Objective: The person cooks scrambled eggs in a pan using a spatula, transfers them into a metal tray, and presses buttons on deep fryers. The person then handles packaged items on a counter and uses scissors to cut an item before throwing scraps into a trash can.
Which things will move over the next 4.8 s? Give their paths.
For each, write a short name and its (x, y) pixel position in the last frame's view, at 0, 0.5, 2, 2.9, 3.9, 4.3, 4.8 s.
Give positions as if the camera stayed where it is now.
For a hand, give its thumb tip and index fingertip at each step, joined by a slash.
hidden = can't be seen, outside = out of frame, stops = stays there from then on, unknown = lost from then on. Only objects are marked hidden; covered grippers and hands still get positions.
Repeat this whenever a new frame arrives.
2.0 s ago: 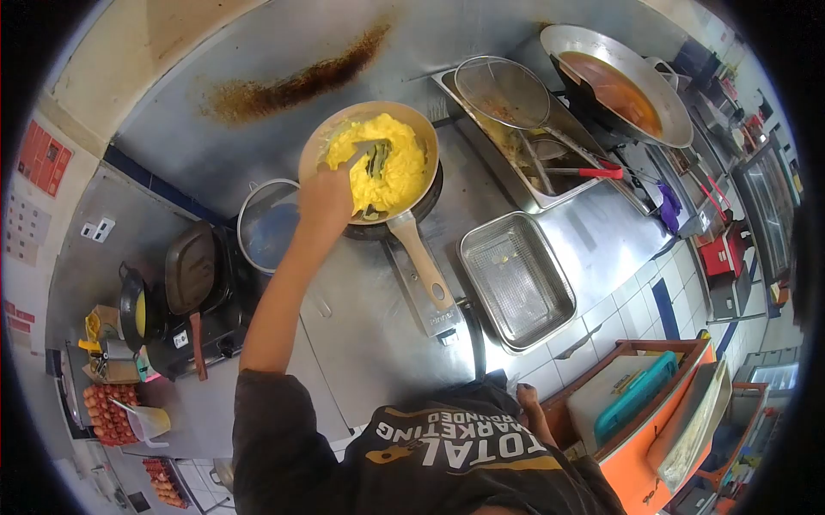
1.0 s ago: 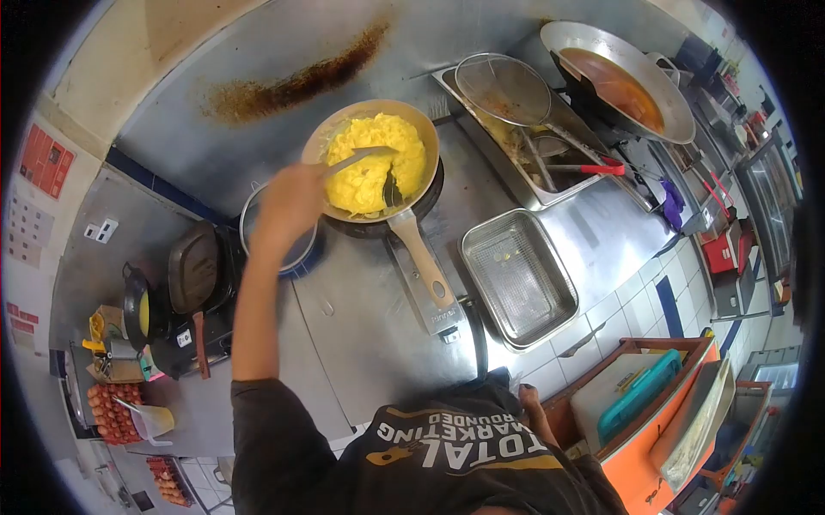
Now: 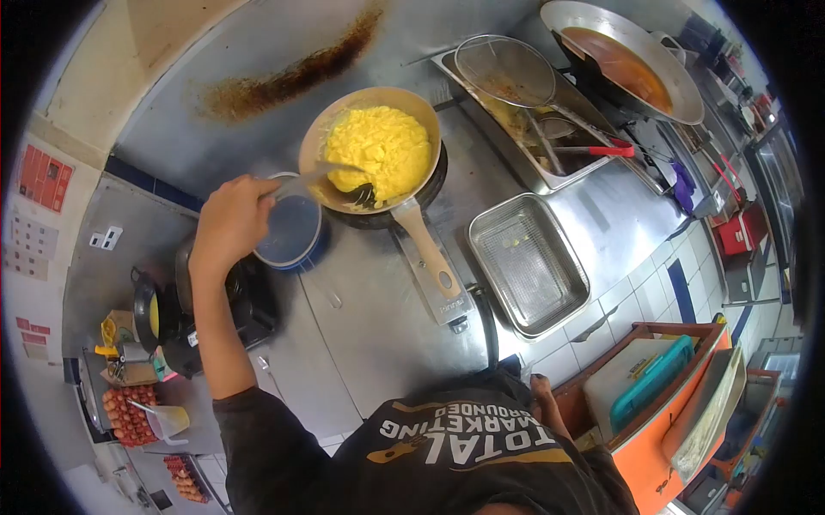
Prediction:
grey slotted spatula: (317, 174) (327, 153) (324, 166) (320, 186) (373, 167) (336, 176) (360, 148)
scrambled eggs: (379, 152) (385, 146) (374, 159) (361, 165) (367, 153) (366, 157) (378, 140)
left hand: (270, 199)/(279, 187) (296, 177)/(302, 165) (285, 198)/(292, 191) (273, 218)/(284, 200) (336, 191)/(337, 192) (288, 203)/(294, 191) (338, 184)/(341, 176)

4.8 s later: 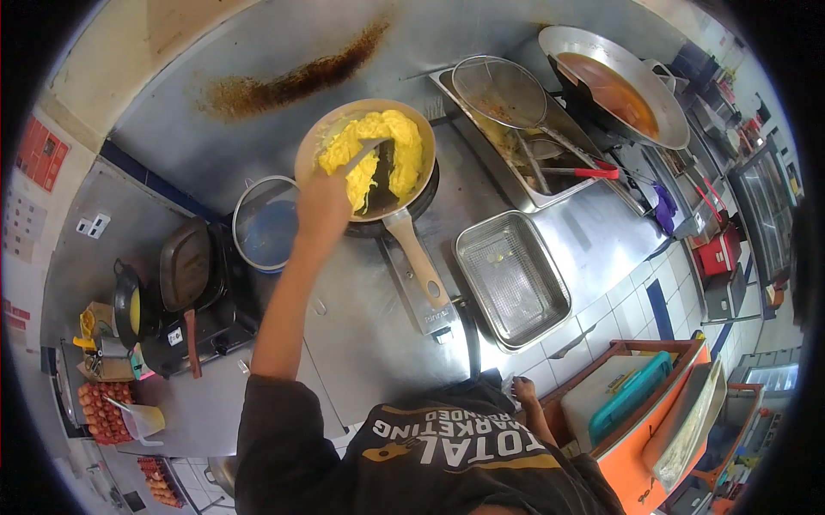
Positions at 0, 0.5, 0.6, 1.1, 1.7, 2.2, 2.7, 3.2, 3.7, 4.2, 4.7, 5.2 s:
grey slotted spatula: (360, 156) (323, 204) (324, 183) (296, 166) (345, 151) (331, 210) (299, 154) (359, 156) (336, 216) (349, 165) (363, 140) (347, 140)
scrambled eggs: (378, 149) (373, 160) (375, 155) (376, 156) (381, 166) (369, 176) (368, 160) (379, 173) (365, 175) (368, 164) stops
left hand: (336, 189)/(338, 182) (284, 226)/(291, 209) (297, 211)/(304, 192) (257, 181)/(260, 180) (308, 165)/(314, 160) (294, 239)/(306, 219) (272, 182)/(275, 177) (323, 176)/(328, 167) (301, 244)/(310, 229) (312, 204)/(315, 195) (341, 170)/(341, 172) (322, 165)/(324, 159)
right hand: (513, 377)/(508, 379) (508, 385)/(505, 388) (506, 385)/(504, 387) (474, 319)/(477, 309) (420, 272)/(418, 282) stops

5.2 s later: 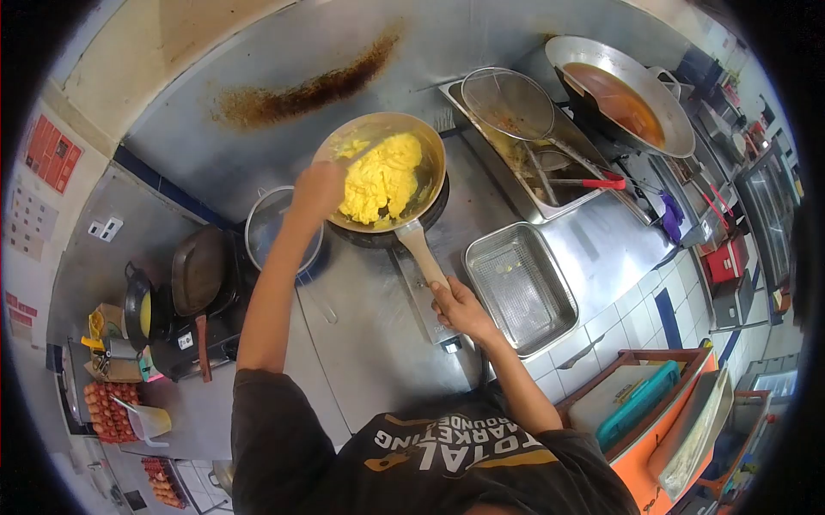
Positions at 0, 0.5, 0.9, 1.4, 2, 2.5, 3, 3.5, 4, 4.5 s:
grey slotted spatula: (360, 153) (336, 228) (356, 176) (321, 199) (305, 165) (359, 170) (345, 213) (331, 136) (370, 185) (404, 188)
left hand: (335, 178)/(337, 171) (291, 259)/(304, 238) (333, 208)/(337, 191) (287, 219)/(292, 209) (278, 179)/(274, 181) (320, 190)/(324, 179) (310, 236)/(315, 222) (310, 158)/(311, 152) (327, 201)/(336, 192) (384, 220)/(381, 222)

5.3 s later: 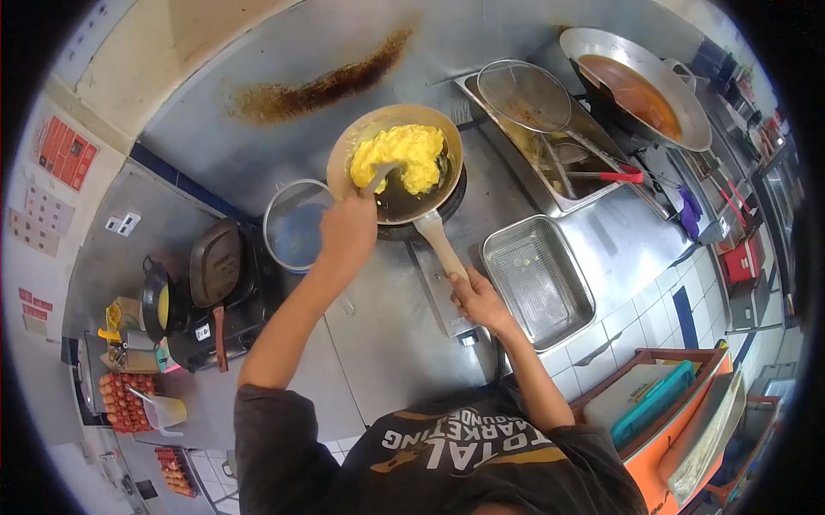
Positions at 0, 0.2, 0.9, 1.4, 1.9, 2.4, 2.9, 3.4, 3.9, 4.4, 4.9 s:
grey slotted spatula: (378, 178) (369, 160) (377, 165) (358, 137) (345, 202) (363, 165) (375, 166) (384, 165) (400, 164) (399, 169) (406, 167)
left hand: (360, 209)/(359, 213) (341, 184)/(342, 183) (337, 192)/(341, 187) (342, 152)/(341, 153) (301, 233)/(312, 213) (333, 192)/(338, 181) (342, 185)/(343, 183) (346, 181)/(348, 188) (356, 179)/(355, 195) (358, 188)/(359, 190) (378, 174)/(380, 173)
right hand: (452, 275)/(449, 283) (453, 275)/(449, 283) (455, 274)/(451, 282) (455, 275)/(452, 282) (455, 275)/(450, 281) (454, 275)/(452, 283) (455, 274)/(453, 283) (454, 273)/(449, 281) (457, 275)/(454, 285) (574, 291)/(579, 286) (584, 302)/(594, 295)

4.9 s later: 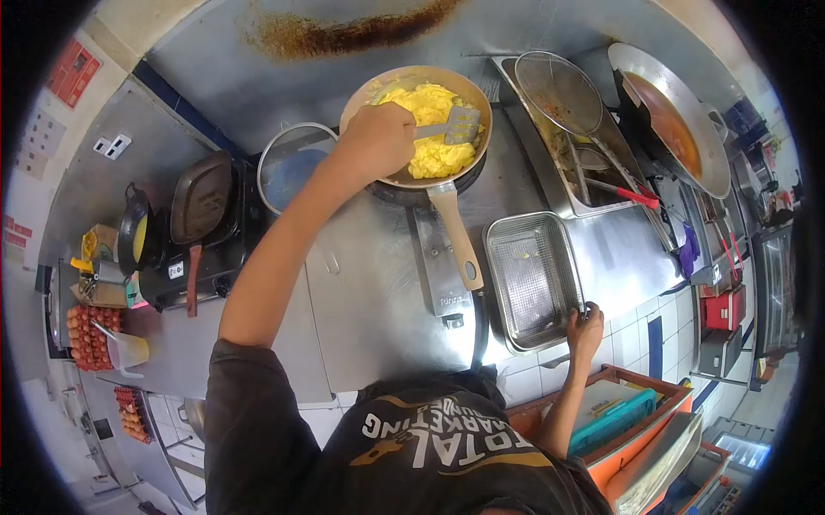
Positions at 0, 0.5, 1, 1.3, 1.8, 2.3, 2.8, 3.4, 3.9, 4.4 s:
grey slotted spatula: (440, 129) (431, 138) (431, 143) (480, 176) (478, 168) (362, 116) (409, 134) (393, 82) (387, 138) (442, 107)
scrambled eggs: (431, 129) (431, 129) (431, 129) (431, 129) (431, 129) (431, 129) (432, 118) (425, 129) (423, 131) (408, 116)
metal tray with mesh insert: (532, 281) (528, 278) (524, 268) (527, 259) (529, 266) (526, 261) stops
left hand: (407, 129)/(408, 129) (388, 131)/(389, 135) (371, 150)/(375, 155) (395, 173)/(402, 173) (396, 177)/(402, 176) (300, 133)/(305, 127) (367, 158)/(373, 150) (366, 82)/(371, 78) (329, 151)/(347, 138) (431, 141)/(430, 143)
right hand: (577, 310)/(588, 305) (565, 312)/(570, 314) (569, 300)/(572, 299) (583, 293)/(584, 286) (590, 301)/(587, 293) (581, 286)/(577, 288) (481, 255)/(484, 249) (474, 241)/(476, 245) stops

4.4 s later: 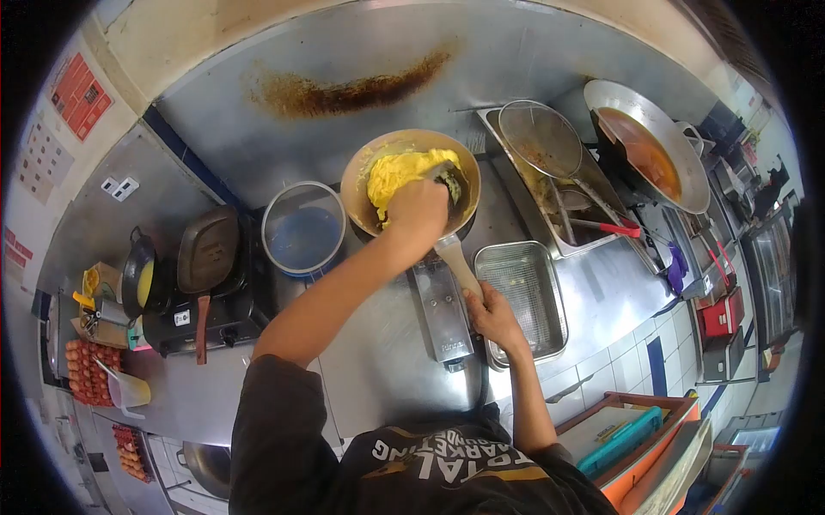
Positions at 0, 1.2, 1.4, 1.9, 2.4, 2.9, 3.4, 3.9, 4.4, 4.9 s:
grey slotted spatula: (436, 171) (357, 170) (371, 163) (417, 193) (404, 191) (429, 171) (358, 197) (374, 165) (396, 151) (376, 220)
scrambled eggs: (404, 176) (418, 187) (416, 186) (420, 201) (424, 184) (428, 192) (420, 188) (428, 189) (424, 191) (426, 201)
left hand: (427, 203)/(427, 205) (321, 188)/(325, 177) (345, 174)/(342, 171) (370, 207)/(384, 198) (375, 217)/(382, 208) (388, 189)/(400, 179) (322, 207)/(336, 196) (329, 175)/(333, 169) (359, 156)/(366, 153) (323, 239)/(340, 218)

